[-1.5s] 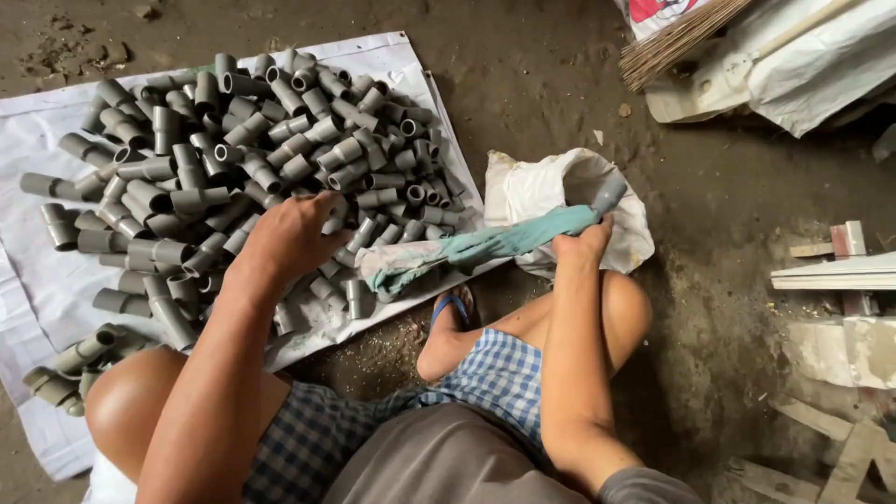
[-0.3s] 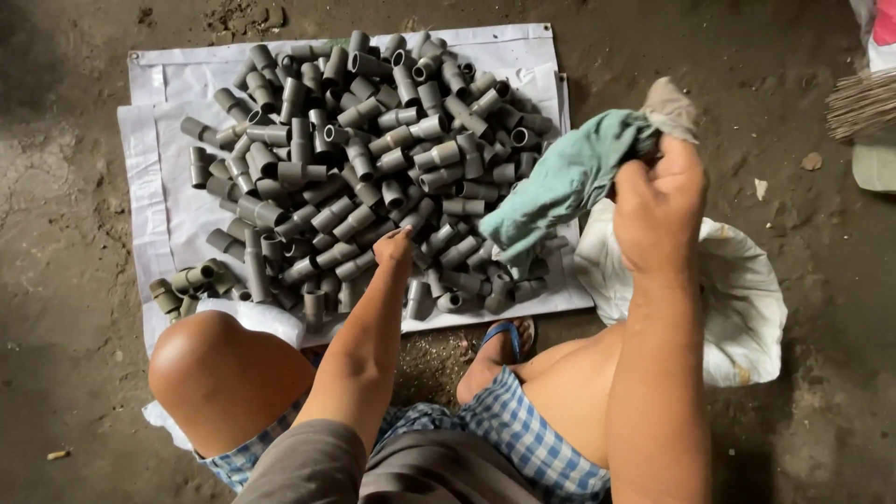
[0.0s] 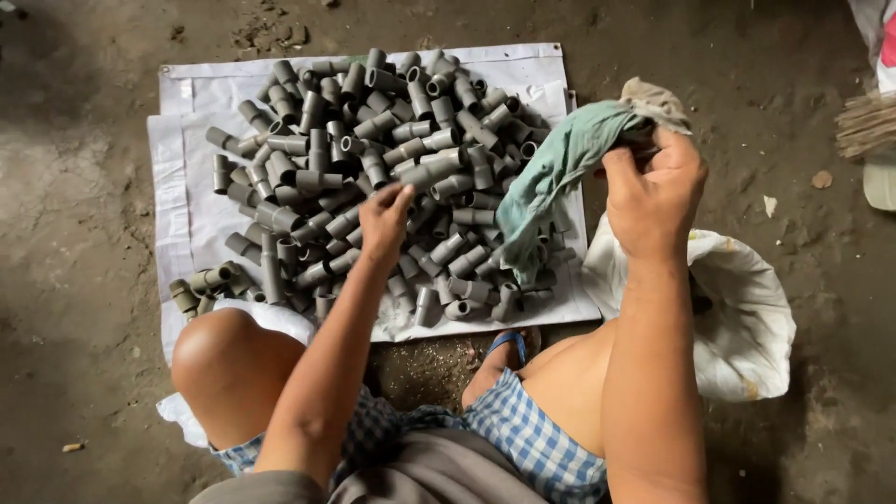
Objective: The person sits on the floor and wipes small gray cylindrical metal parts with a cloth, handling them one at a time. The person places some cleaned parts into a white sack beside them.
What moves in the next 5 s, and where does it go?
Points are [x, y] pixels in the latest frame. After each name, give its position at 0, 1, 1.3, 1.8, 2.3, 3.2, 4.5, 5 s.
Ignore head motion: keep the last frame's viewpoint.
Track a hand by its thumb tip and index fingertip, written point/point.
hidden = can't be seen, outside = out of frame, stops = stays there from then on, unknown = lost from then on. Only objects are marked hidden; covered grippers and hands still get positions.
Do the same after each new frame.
green and gray cloth rag: [571, 161] [422, 236] [384, 214] [402, 235] [417, 283] [411, 284] [433, 228] [421, 222]
gray pipe fitting: [398, 192] hidden hidden hidden [323, 181] [369, 210] [291, 176] [332, 178]
left hand: [410, 186]/[407, 183] [395, 217]/[391, 222] [367, 162]/[380, 196] [363, 147]/[395, 174] [265, 160]/[328, 173] [339, 176]/[351, 189] [248, 145]/[354, 131] [377, 204]/[378, 181]
right hand: [619, 149]/[613, 156] [410, 192]/[413, 206] [387, 204]/[381, 179] [408, 193]/[400, 158] [396, 247]/[389, 235] [406, 232]/[392, 239] [488, 160]/[470, 143] [474, 175]/[469, 168]

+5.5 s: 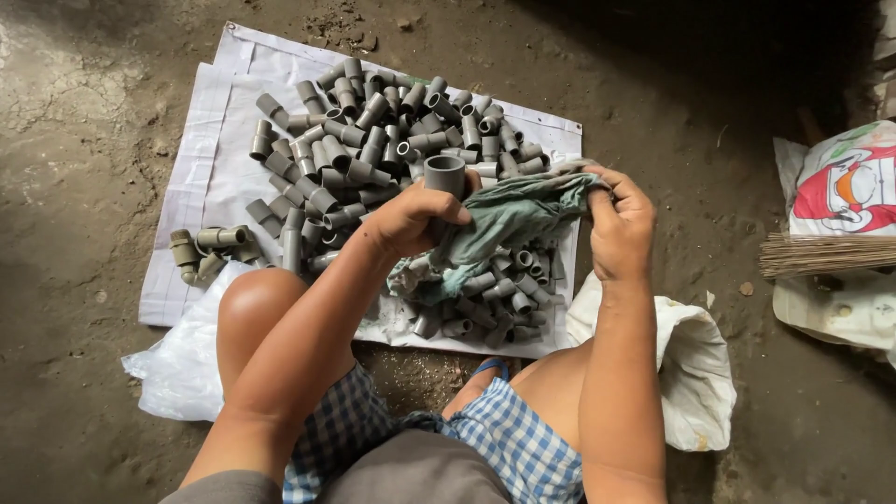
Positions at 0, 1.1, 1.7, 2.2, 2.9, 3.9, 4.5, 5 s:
green and gray cloth rag: [497, 224] [486, 251] [465, 250] [448, 263] [446, 263] [456, 253] [472, 232] [448, 264]
gray pipe fitting: [444, 179] [472, 201] [476, 192] [454, 206] [449, 203] [486, 198] [439, 179] [444, 203]
left hand: [463, 221]/[480, 201] [461, 224]/[467, 193] [433, 111]/[459, 126] [428, 120]/[428, 170] [443, 133]/[440, 156] [487, 175]/[497, 116] [435, 148]/[433, 107] [437, 162]/[437, 133]
right hand: [593, 184]/[587, 171] [485, 227]/[506, 238] [487, 221]/[500, 219] [455, 239]/[446, 257] [452, 239]/[442, 231] [498, 199]/[484, 199] [507, 190]/[493, 198] [437, 279]/[451, 260]

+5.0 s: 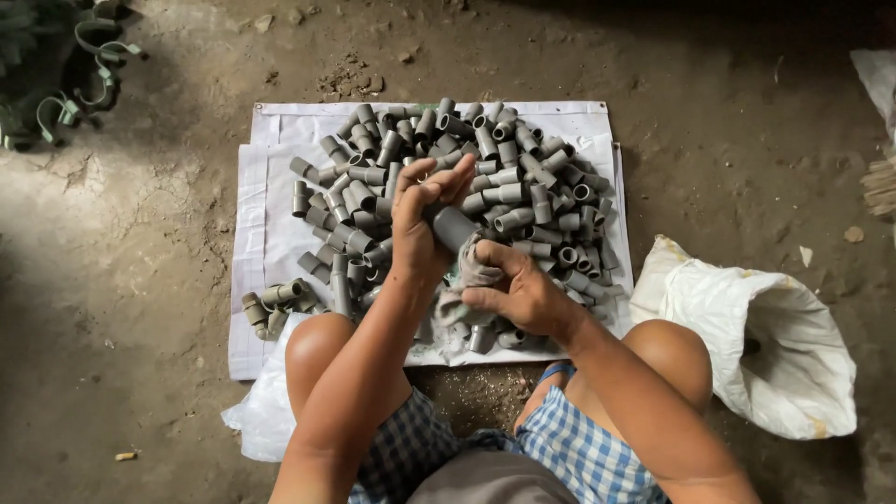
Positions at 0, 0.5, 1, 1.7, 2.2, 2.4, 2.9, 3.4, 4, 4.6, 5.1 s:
green and gray cloth rag: [468, 287] [514, 271] [511, 267] [482, 238] [545, 238] [541, 242] [539, 243] [536, 246] [490, 284] [468, 304] [489, 300]
gray pipe fitting: [452, 228] [510, 226] [503, 230] [428, 190] [482, 207] [484, 210] [488, 214] [490, 223] [503, 218] [448, 217] [500, 267]
left hand: [439, 191]/[433, 163] [506, 207]/[511, 226] [496, 191]/[519, 244] [400, 169]/[456, 188] [502, 212]/[492, 187] [495, 214]/[493, 196] [496, 222]/[500, 199] [498, 222]/[503, 210] [488, 240]/[492, 167] [458, 180]/[453, 171] [486, 255]/[519, 200]
right hand: [459, 303]/[470, 282] [508, 218]/[536, 208] [521, 220]/[517, 199] [459, 279]/[455, 250] [614, 188]/[595, 174] [612, 189]/[593, 180] [598, 192]/[582, 179] [590, 197]/[575, 185] [494, 242]/[519, 259] [469, 260]/[460, 255] [487, 282]/[500, 283]

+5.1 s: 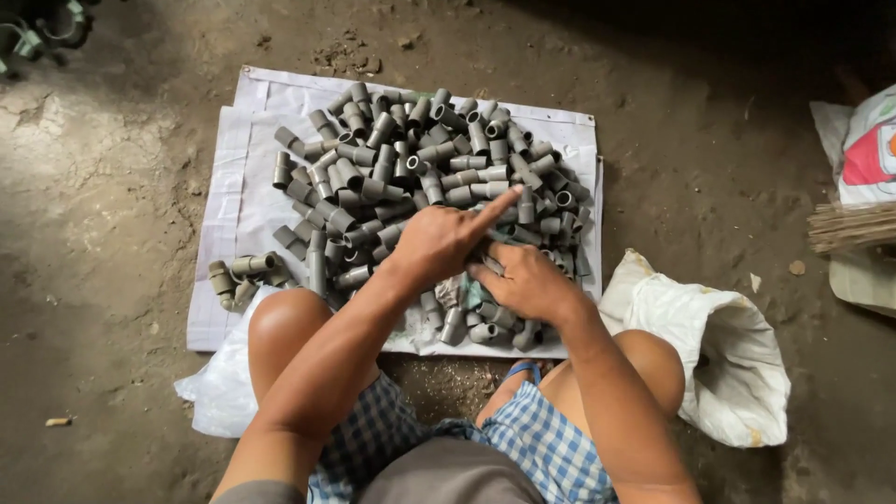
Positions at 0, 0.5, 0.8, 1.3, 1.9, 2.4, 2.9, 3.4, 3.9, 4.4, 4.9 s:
green and gray cloth rag: [469, 287] [506, 245] [471, 293] [564, 292] [621, 348] [695, 289] [643, 224] [624, 211] [576, 234] [514, 258] [513, 240]
gray pipe fitting: [483, 255] [472, 212] [500, 240] [698, 247] [743, 360] hidden hidden hidden hidden hidden hidden
gray pipe fitting: hidden hidden hidden hidden hidden hidden hidden [446, 244] [534, 164] [550, 203] [568, 187]
left hand: [470, 242]/[510, 190] [477, 171]/[469, 131] [491, 188]/[506, 162] [483, 308]/[488, 298] [547, 343]/[547, 332] [433, 303]/[416, 304] [449, 244]/[445, 257] [443, 229]/[446, 235] [512, 188]/[509, 201] [494, 245]/[499, 241] [501, 237]/[481, 250]
right hand: [469, 269]/[481, 272] [570, 176]/[557, 185] [470, 245]/[483, 233] [700, 266]/[661, 248] [730, 332]/[697, 346] [845, 278]/[821, 261] [698, 192]/[698, 194] [668, 176]/[656, 163] [558, 199]/[566, 188] [574, 216]/[581, 188] [591, 193]/[594, 172]

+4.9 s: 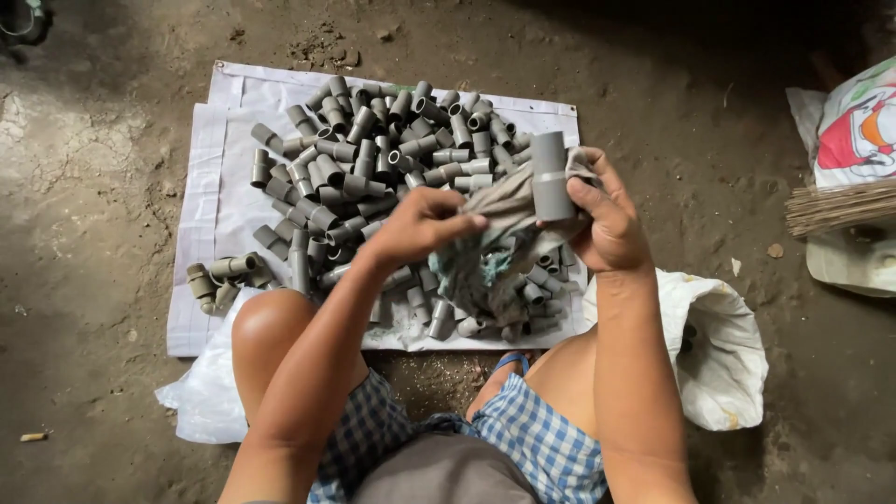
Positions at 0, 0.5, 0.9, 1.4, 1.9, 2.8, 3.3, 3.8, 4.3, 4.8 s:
green and gray cloth rag: [497, 231] [459, 223] [460, 234] [450, 209] [461, 205] [535, 184] [567, 194] [647, 185] [628, 193] [481, 219]
gray pipe fitting: [550, 176] [475, 170] [448, 172] [434, 241] [458, 270] [444, 257] [445, 291] [446, 310] [434, 267] hidden
left hand: [485, 228]/[465, 241] [461, 195]/[463, 171] [446, 169]/[475, 177] [426, 166]/[440, 166] [415, 186]/[455, 198] [459, 212]/[459, 164] [409, 199]/[412, 190] [458, 320]/[439, 300] [460, 260]/[441, 260] [470, 186]/[476, 211]
right hand: [573, 182]/[576, 162] [506, 187]/[482, 188] [454, 198]/[460, 195] [470, 194]/[463, 191] [497, 186]/[489, 174] [585, 154]/[594, 133] [684, 154]/[702, 133] [732, 183]/[731, 143] [673, 184]/[699, 143] [493, 198]/[494, 194]

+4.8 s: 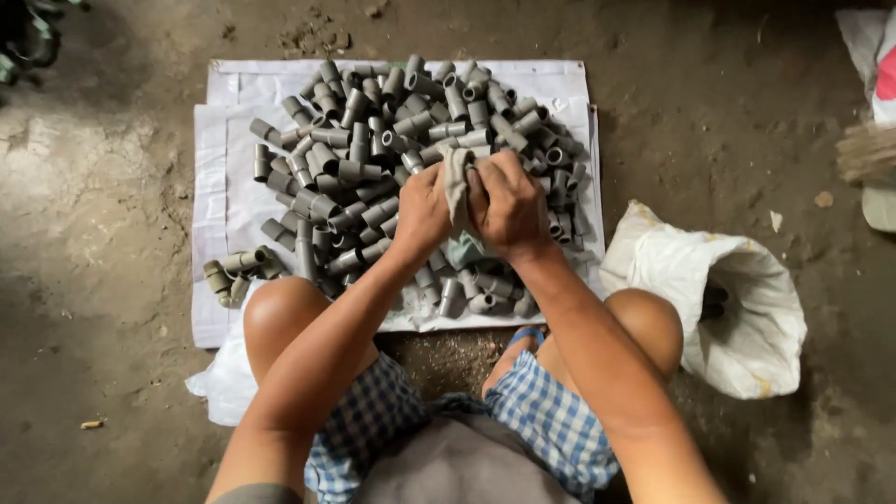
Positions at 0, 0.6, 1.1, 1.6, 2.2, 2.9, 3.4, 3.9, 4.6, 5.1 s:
green and gray cloth rag: [459, 196] [435, 228] [481, 276] [446, 219] [510, 154] [482, 158] [443, 213] [513, 172] [450, 236] [423, 259]
gray pipe fitting: hidden hidden hidden hidden [428, 190] [440, 171] [435, 179] [431, 186] [429, 165] [403, 184]
left hand: [447, 162]/[459, 187] [420, 159]/[422, 197] [469, 228]/[453, 243] [427, 160]/[430, 199] [400, 138]/[415, 171] [466, 201]/[452, 162] [481, 235]/[489, 219] [433, 216]/[434, 187] [369, 142]/[408, 111] [383, 139]/[387, 125]
right hand: [469, 172]/[471, 168] [442, 233]/[447, 205] [432, 285]/[441, 246] [425, 231]/[446, 227] [592, 109]/[565, 109] [505, 213]/[488, 179] [436, 179]/[435, 170] [566, 114]/[523, 110] [463, 215]/[466, 205] [425, 213]/[420, 220]

